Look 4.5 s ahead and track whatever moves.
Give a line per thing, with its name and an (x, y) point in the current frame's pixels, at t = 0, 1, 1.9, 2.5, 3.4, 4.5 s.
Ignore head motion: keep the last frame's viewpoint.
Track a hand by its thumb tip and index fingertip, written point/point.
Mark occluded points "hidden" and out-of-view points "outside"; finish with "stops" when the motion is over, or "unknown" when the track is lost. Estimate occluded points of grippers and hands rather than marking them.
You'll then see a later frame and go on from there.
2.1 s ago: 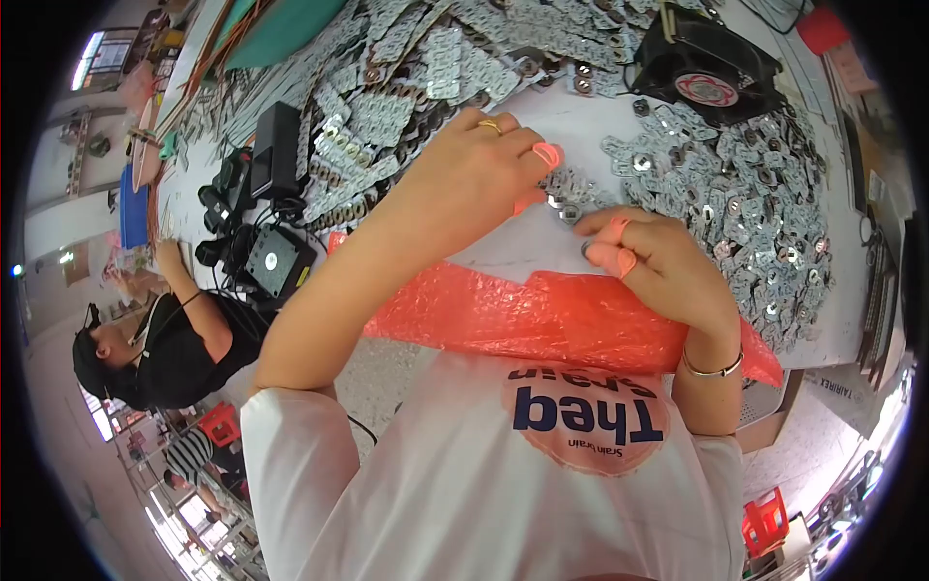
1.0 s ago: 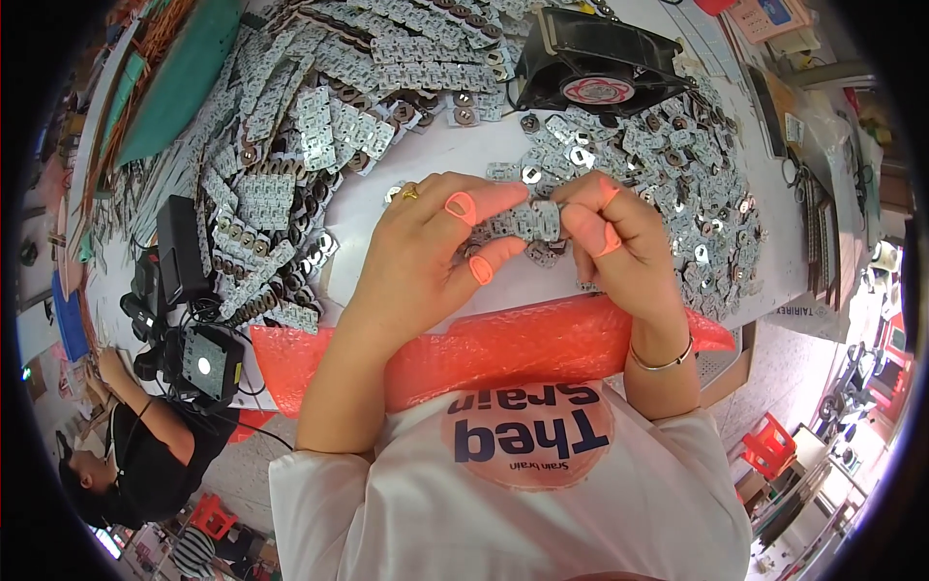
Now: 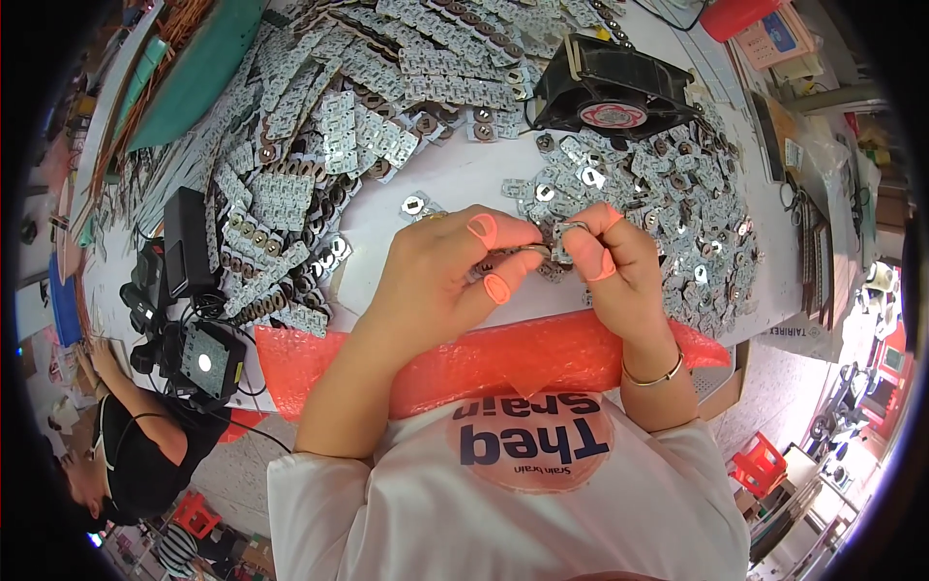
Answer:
grey circuit board strip: (534, 248) (550, 235) (523, 251) (551, 246) (544, 234) (540, 239)
left hand: (520, 261)/(523, 238) (528, 247)/(530, 220) (523, 272)/(508, 253) (528, 263)/(528, 241) (524, 247)/(537, 223) (526, 256)/(525, 232)
right hand: (569, 237)/(569, 244) (567, 225)/(565, 222) (549, 264)/(544, 247) (567, 237)/(570, 249) (558, 238)/(552, 240) (566, 240)/(565, 249)

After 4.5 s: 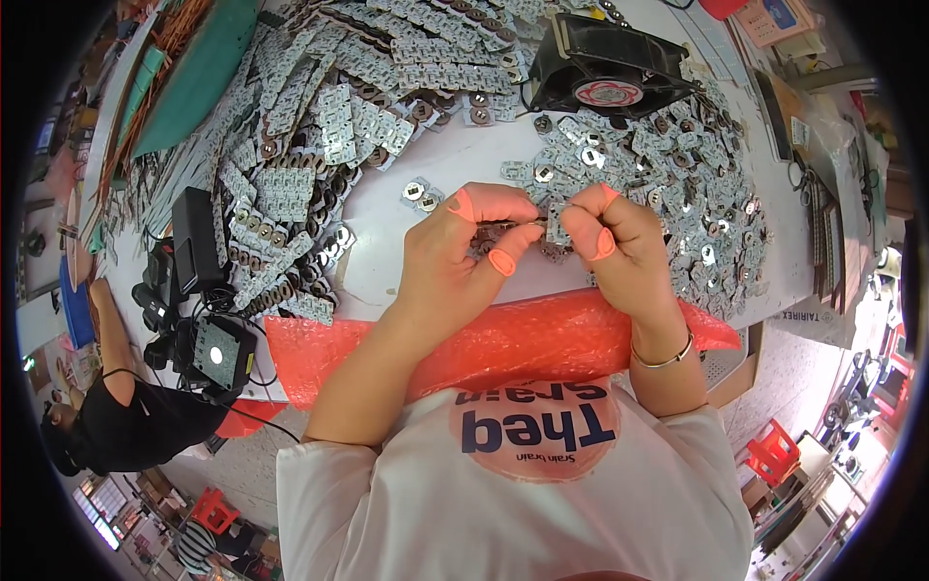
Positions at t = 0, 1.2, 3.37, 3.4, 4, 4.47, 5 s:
grey circuit board strip: (540, 222) (538, 212) (545, 204) (544, 203) (545, 212) (547, 240) (554, 225)
left hand: (526, 240)/(523, 215) (526, 227)/(526, 205) (531, 223)/(540, 199) (530, 223)/(538, 199) (536, 234)/(528, 207) (540, 248)/(531, 223) (533, 237)/(537, 214)
right hand: (566, 222)/(567, 232) (582, 206)/(574, 204) (579, 204)/(565, 197) (585, 200)/(571, 191) (590, 204)/(578, 197) (571, 236)/(563, 241) (570, 224)/(572, 233)

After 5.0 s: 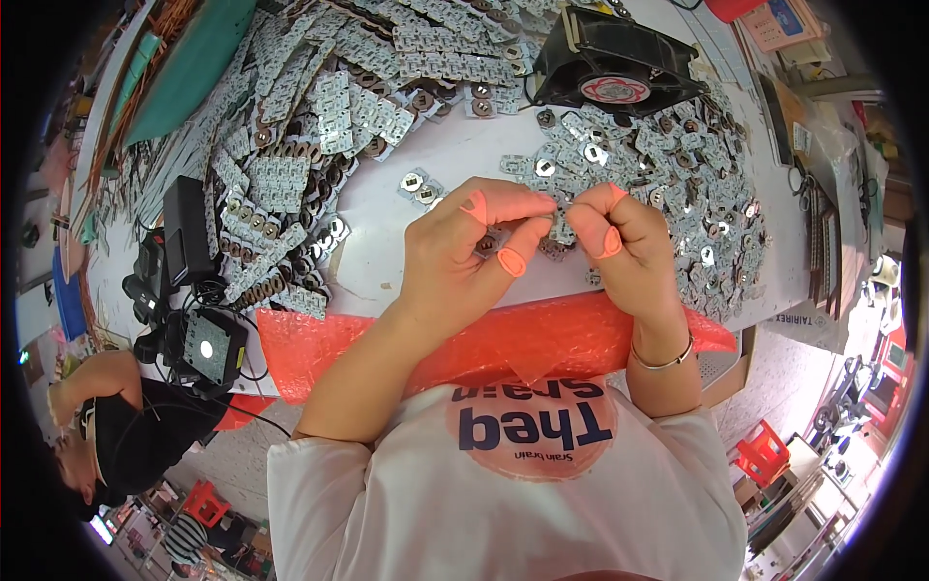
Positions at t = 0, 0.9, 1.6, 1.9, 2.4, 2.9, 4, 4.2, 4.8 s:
grey circuit board strip: (421, 189) (421, 189) (421, 189) (421, 189) (421, 189) (472, 230) (558, 212) (550, 227) (522, 232)
left hand: (534, 232)/(539, 208) (536, 224)/(542, 200) (536, 232)/(546, 207) (542, 234)/(547, 198) (551, 241)/(548, 211) (442, 234)/(467, 196) (519, 273)/(514, 273) (519, 291)/(513, 297) (504, 237)/(510, 181)
right hand: (572, 220)/(573, 229) (573, 215)/(568, 214) (565, 218)/(566, 231) (574, 210)/(567, 221) (580, 203)/(574, 211) (612, 181)/(608, 173) (603, 181)/(593, 167) (594, 202)/(580, 196) (575, 209)/(559, 201)

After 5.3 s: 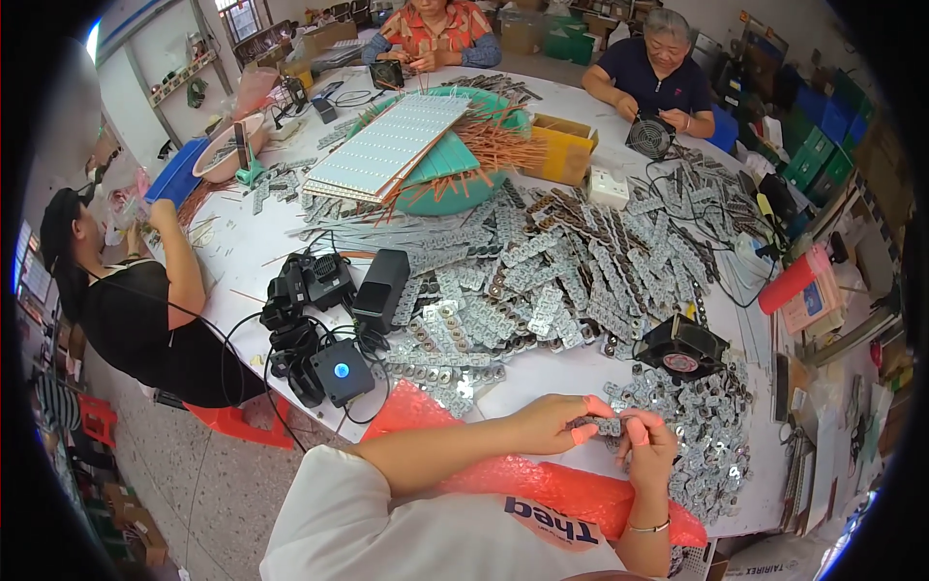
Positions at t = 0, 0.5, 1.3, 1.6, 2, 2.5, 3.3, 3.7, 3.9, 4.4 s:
grey circuit board strip: (610, 426) (597, 429) (592, 439) (609, 421) (610, 419) (614, 416) (595, 436) (608, 422) (610, 420) (617, 421)
left hand: (594, 429)/(608, 410) (587, 435)/(598, 416) (593, 440)/(591, 442) (590, 432)/(596, 420) (586, 422)/(596, 409) (590, 428)/(601, 414) (597, 446)/(596, 434) (593, 431)/(600, 416) stops
right hand: (633, 420)/(625, 416) (622, 430)/(618, 422) (618, 435)/(605, 448) (617, 424)/(615, 432) (617, 421)/(616, 431) (630, 420)/(624, 425) (631, 433)/(617, 443) (622, 425)/(621, 435) stops

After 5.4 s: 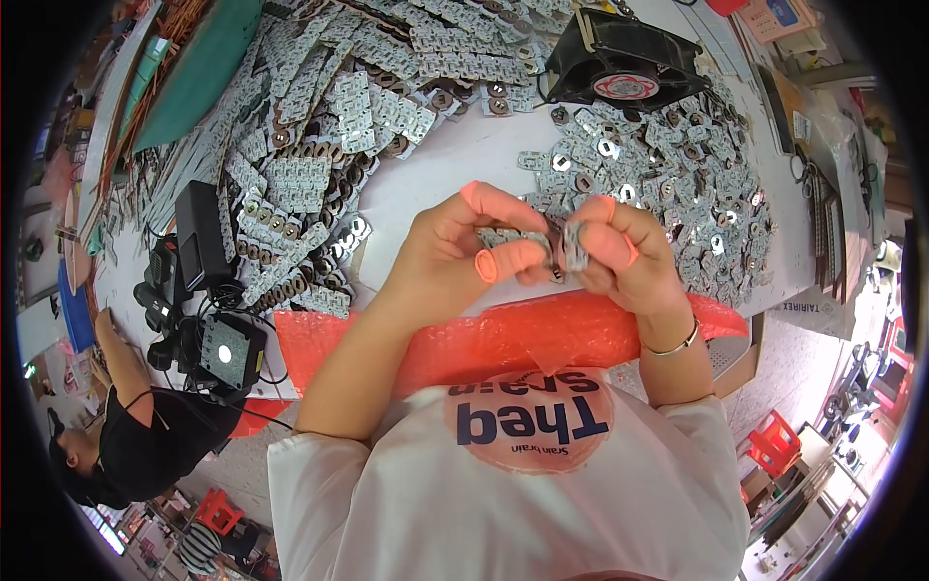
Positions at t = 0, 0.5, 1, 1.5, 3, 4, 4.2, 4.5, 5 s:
grey circuit board strip: (528, 241) (544, 221) (562, 214) (550, 205) (549, 204) (553, 224) (553, 224) (557, 227) (555, 211)
left hand: (537, 259)/(533, 236) (524, 230)/(525, 208) (540, 222)/(540, 202) (548, 226)/(550, 203) (522, 226)/(526, 199) (533, 242)/(527, 212) (530, 241)/(528, 217) (534, 240)/(538, 217) (531, 229)/(541, 205)
right hand: (580, 239)/(573, 254) (570, 218)/(572, 232) (581, 205)/(576, 214) (588, 209)/(596, 230) (572, 212)/(565, 200) (577, 212)/(567, 222) (570, 216)/(570, 229) (572, 217)/(572, 232) (582, 207)/(576, 196)

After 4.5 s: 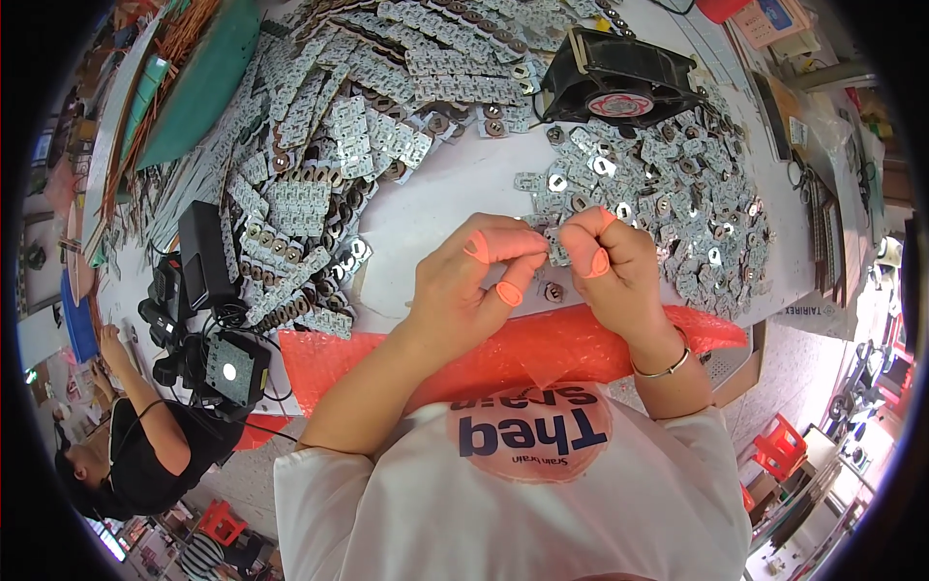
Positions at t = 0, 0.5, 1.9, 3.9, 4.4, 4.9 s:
grey circuit board strip: hidden hidden hidden (345, 135) (522, 229) (548, 231)
left hand: (532, 261)/(535, 239) (529, 250)/(538, 226) (558, 305)/(554, 242) (357, 139)/(335, 101) (527, 243)/(501, 194) (541, 240)/(541, 217)
right hand: (568, 237)/(570, 251) (579, 227)/(573, 216) (639, 217)/(609, 229) (526, 265)/(520, 262) (566, 215)/(544, 223) (583, 219)/(578, 227)

